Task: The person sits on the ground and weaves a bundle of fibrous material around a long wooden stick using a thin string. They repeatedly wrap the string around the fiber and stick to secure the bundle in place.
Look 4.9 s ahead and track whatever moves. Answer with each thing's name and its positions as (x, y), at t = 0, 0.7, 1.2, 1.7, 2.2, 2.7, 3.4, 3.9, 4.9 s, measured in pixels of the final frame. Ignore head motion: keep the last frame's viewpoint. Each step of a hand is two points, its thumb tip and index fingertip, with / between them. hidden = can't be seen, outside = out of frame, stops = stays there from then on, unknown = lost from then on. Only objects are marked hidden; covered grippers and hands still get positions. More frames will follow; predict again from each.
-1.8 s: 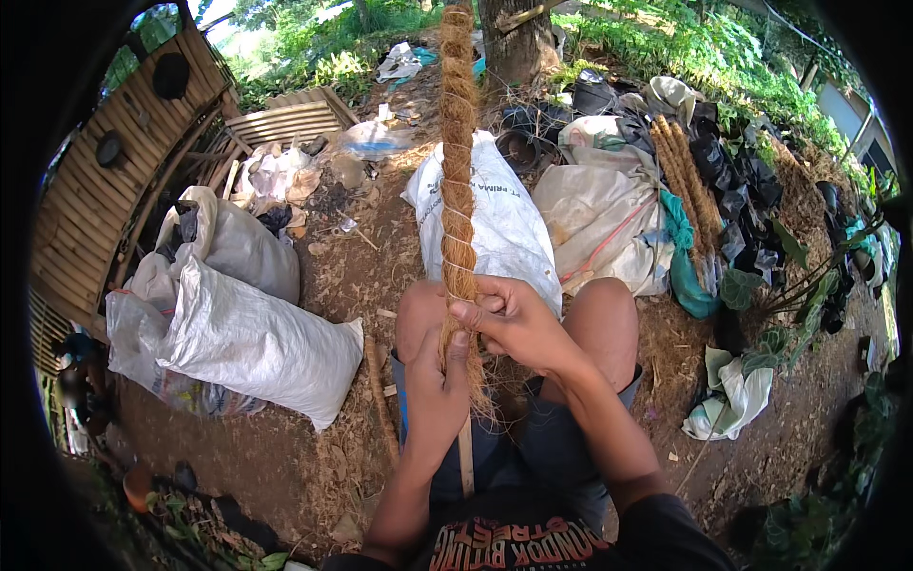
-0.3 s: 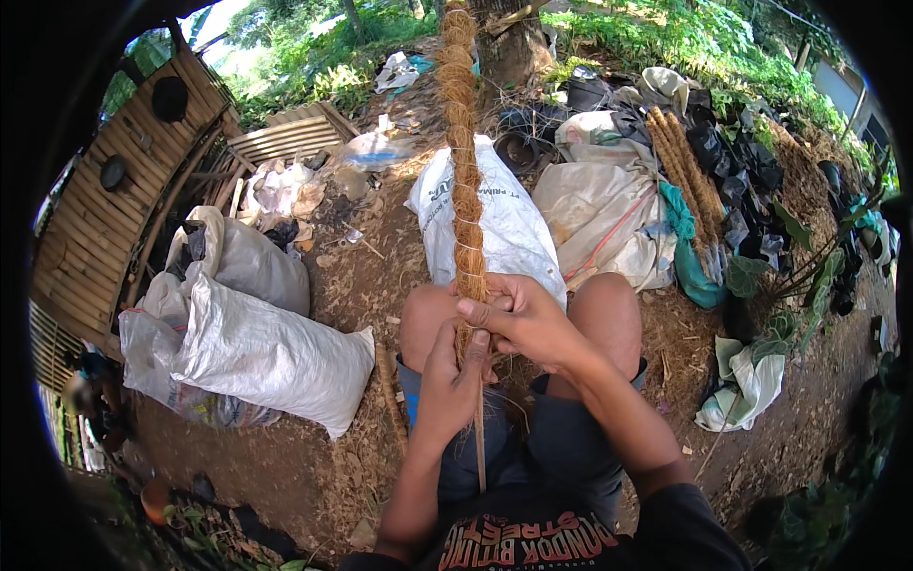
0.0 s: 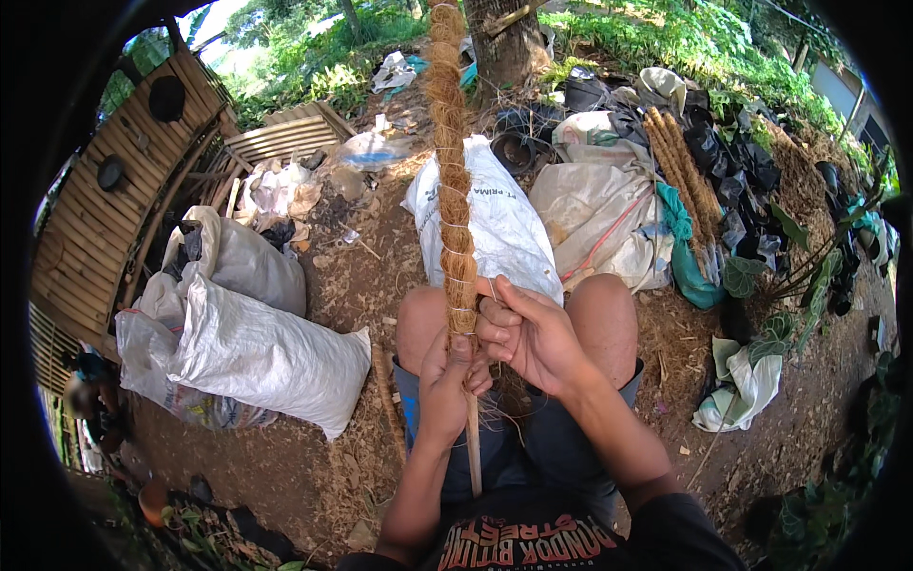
fiber-wrapped wooden stick: (456, 243) (454, 247) (443, 242) (440, 238) (367, 201) (371, 220) (284, 290) (315, 289) (393, 264)
thin white string: (485, 294) (476, 310) (470, 319) (474, 338) hidden hidden (374, 370) (393, 349) (452, 321)
left hand: (457, 331)/(480, 334) (447, 328)/(477, 350) (443, 308)/(463, 311) (441, 322)/(465, 331) (384, 301)/(423, 313) (393, 320)/(420, 327) (297, 345)/(325, 357) (336, 324)/(360, 331) (415, 311)/(433, 322)
right hand: (508, 275)/(468, 285) (497, 286)/(467, 291) (510, 288)/(486, 282) (507, 322)/(492, 323) (512, 320)/(503, 330) (453, 343)/(449, 299) (423, 380)/(431, 401) (497, 330)/(476, 307) (600, 381)/(623, 349)

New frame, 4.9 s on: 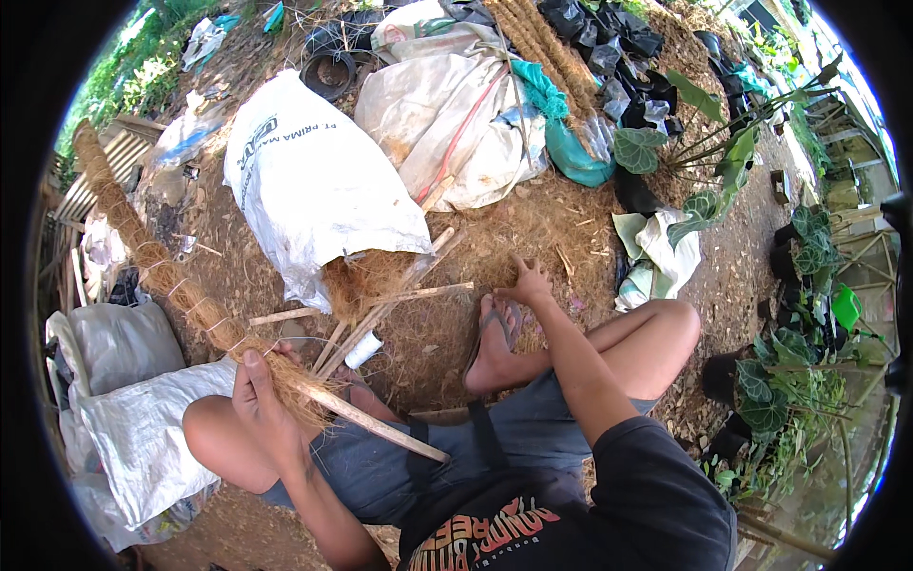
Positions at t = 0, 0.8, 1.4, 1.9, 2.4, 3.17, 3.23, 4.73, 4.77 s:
fiber-wrapped wooden stick: (197, 307) (213, 281) (204, 276) (217, 283) (215, 287) (212, 270) (212, 270) (252, 266) (251, 267)
thin white string: (297, 338) (319, 336) (315, 337) (319, 336) (318, 338) (328, 332) (327, 333) hidden hidden
loose clump of brown coconut fiber: (516, 250) (523, 247) (516, 260) (530, 245) (528, 263) (534, 265) (532, 266) (328, 393) (326, 395)
left hand: (248, 352)/(276, 349) (266, 334)/(292, 338) (262, 342)/(293, 346) (268, 339)/(297, 342) (260, 340)/(289, 339) (265, 333)/(296, 338) (265, 333)/(296, 337) (288, 310)/(314, 318) (287, 310)/(313, 318)
right hand: (500, 296)/(514, 252) (524, 242)/(534, 242) (502, 263)/(507, 246) (533, 232)/(533, 234) (538, 249)/(546, 236) (525, 260)/(550, 247) (525, 261)/(555, 243) (360, 376)/(344, 345) (356, 375)/(341, 342)

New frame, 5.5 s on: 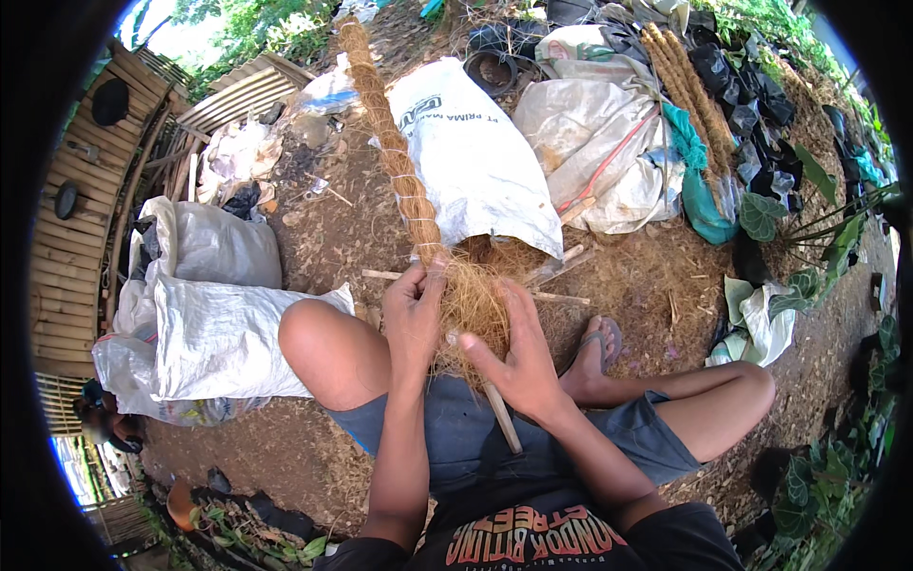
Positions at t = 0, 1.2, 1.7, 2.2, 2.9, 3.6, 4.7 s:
fiber-wrapped wooden stick: (418, 211) (419, 213) (418, 215) (418, 216) (429, 214) (442, 212) (448, 221)
loose clump of brown coconut fiber: (471, 317) (472, 312) (469, 318) (462, 321) (468, 327) (471, 335) (493, 347)
left hand: (440, 261)/(443, 289) (439, 259)/(450, 285) (438, 260)/(451, 284) (441, 266)/(454, 279) (455, 271)/(452, 295) (466, 273)/(469, 293) (455, 284)/(480, 275)
right hand: (475, 330)/(494, 283) (476, 301)/(501, 282) (473, 321)/(490, 295) (454, 340)/(483, 303) (461, 340)/(492, 292) (468, 324)/(468, 303) (503, 347)/(494, 315)

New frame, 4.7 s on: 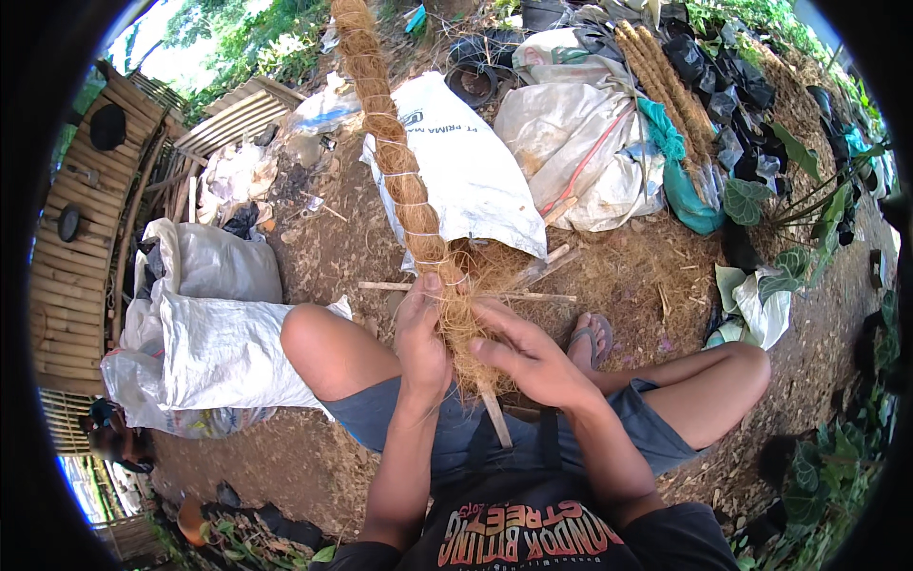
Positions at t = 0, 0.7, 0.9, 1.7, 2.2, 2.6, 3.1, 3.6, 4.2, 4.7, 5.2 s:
fiber-wrapped wooden stick: (419, 226) (442, 215) (446, 215) (457, 211) (457, 213) (441, 213) (450, 215) (461, 212) (465, 213) (463, 214) (483, 212)
thin white string: (485, 293) (492, 279) (495, 279) (514, 274) (516, 267) (510, 262) hidden hidden hidden hidden hidden
loose clump of brown coconut fiber: (468, 340) (482, 343) (482, 347) (489, 346) (488, 337) (474, 324) (478, 318) (482, 325) (481, 326) (499, 327) (502, 329)
left hand: (429, 282)/(453, 273) (452, 284)/(472, 273) (457, 289)/(476, 273) (458, 279)/(481, 274) (460, 281)/(479, 272) (451, 273)/(468, 260) (458, 263)/(474, 261) (463, 272)/(481, 258) (470, 269)/(484, 260) (471, 277)/(488, 261) (484, 268)/(502, 254)
right hand: (476, 339)/(470, 310) (479, 328)/(468, 299) (480, 325)/(465, 302) (495, 315)/(479, 279) (491, 303)/(483, 284) (485, 293)/(491, 277) (462, 323)/(492, 285) (472, 304)/(488, 282) (474, 309)/(490, 289) (489, 352)/(508, 291) (499, 349)/(521, 301)

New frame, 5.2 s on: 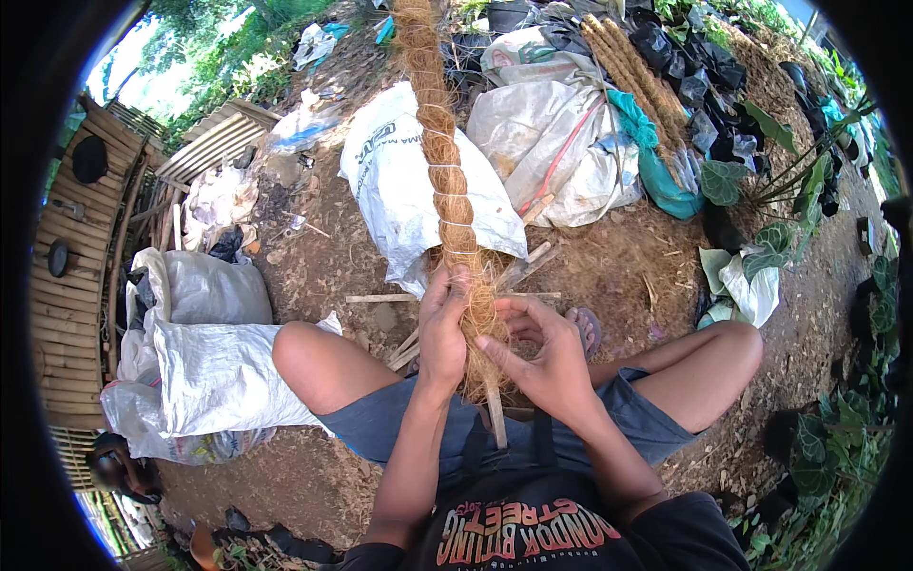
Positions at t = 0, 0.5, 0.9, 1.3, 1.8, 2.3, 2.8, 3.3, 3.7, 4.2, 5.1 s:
fiber-wrapped wooden stick: (455, 217) (451, 215) (456, 214) (454, 213) (453, 214) (456, 216) (463, 215) (458, 216) (449, 217) (471, 205) (415, 165)
thin white string: hidden hidden hidden hidden hidden hidden hidden (498, 265) (500, 269) (519, 270) (474, 260)
loose clump of brown coconut fiber: (484, 331) (481, 326) (482, 326) (481, 325) (479, 324) (482, 320) (489, 319) (498, 328) (498, 337) (502, 334) (426, 317)
left hand: (459, 272)/(477, 257) (456, 268)/(479, 265) (462, 263)/(483, 262) (462, 265)/(481, 265) (458, 260)/(440, 285) (462, 268)/(454, 286) (464, 283)/(465, 282) (488, 285)/(460, 283) (478, 287)/(454, 286) (486, 281)/(461, 280) (425, 265)/(401, 259)
right hand: (482, 351)/(500, 302) (480, 328)/(490, 291) (469, 317)/(479, 294) (470, 315)/(496, 269) (470, 314)/(489, 280) (473, 313)/(489, 284) (479, 309)/(494, 283) (491, 329)/(496, 290) (544, 323)/(527, 291) (541, 264)/(520, 271) (527, 274)/(508, 282)

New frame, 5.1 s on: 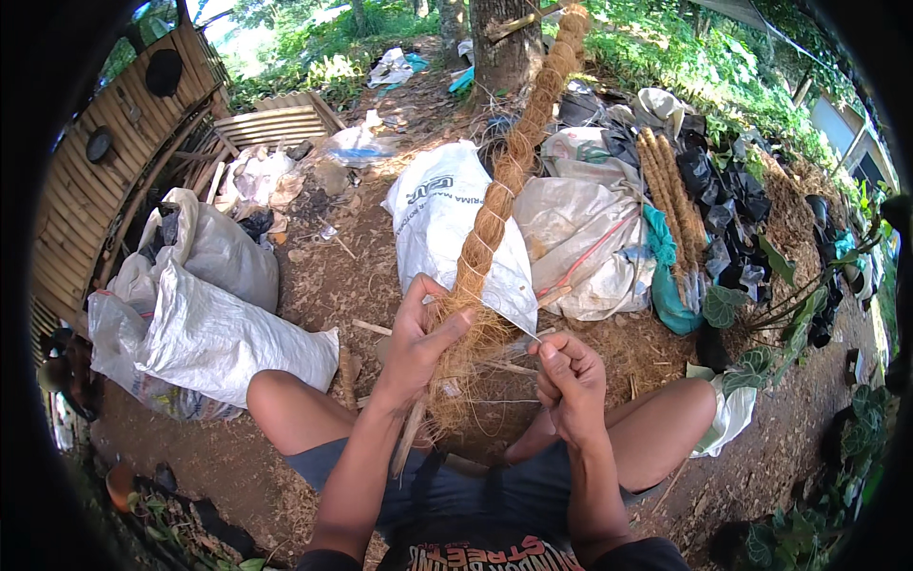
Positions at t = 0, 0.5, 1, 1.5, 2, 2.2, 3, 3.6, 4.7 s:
fiber-wrapped wooden stick: (488, 231) (416, 278) (420, 288) (451, 283) (444, 286) (433, 287) (432, 287) (466, 281) (476, 284)
thin white string: (511, 323) (464, 345) (448, 346) (469, 352) (454, 340) (448, 356) (453, 372) (465, 358) hidden
loose clump of brown coconut fiber: (456, 357) (433, 392) (431, 405) (448, 402) (444, 396) (436, 403) (428, 411) (453, 399) (465, 378)
left hand: (471, 314)/(450, 303) (434, 350)/(433, 326) (431, 366)/(442, 341) (457, 376)/(461, 350) (445, 367)/(457, 361) (427, 367)/(450, 374) (400, 383)/(439, 403) (438, 369)/(437, 350) (485, 391)/(451, 349)
right hand: (550, 345)/(532, 348) (499, 345)/(495, 355) (435, 351)/(444, 330) (444, 362)/(456, 362) (443, 346)/(443, 342) (461, 335)/(444, 334) (435, 391)/(449, 374) (453, 369)/(464, 369) (456, 349)/(470, 339)

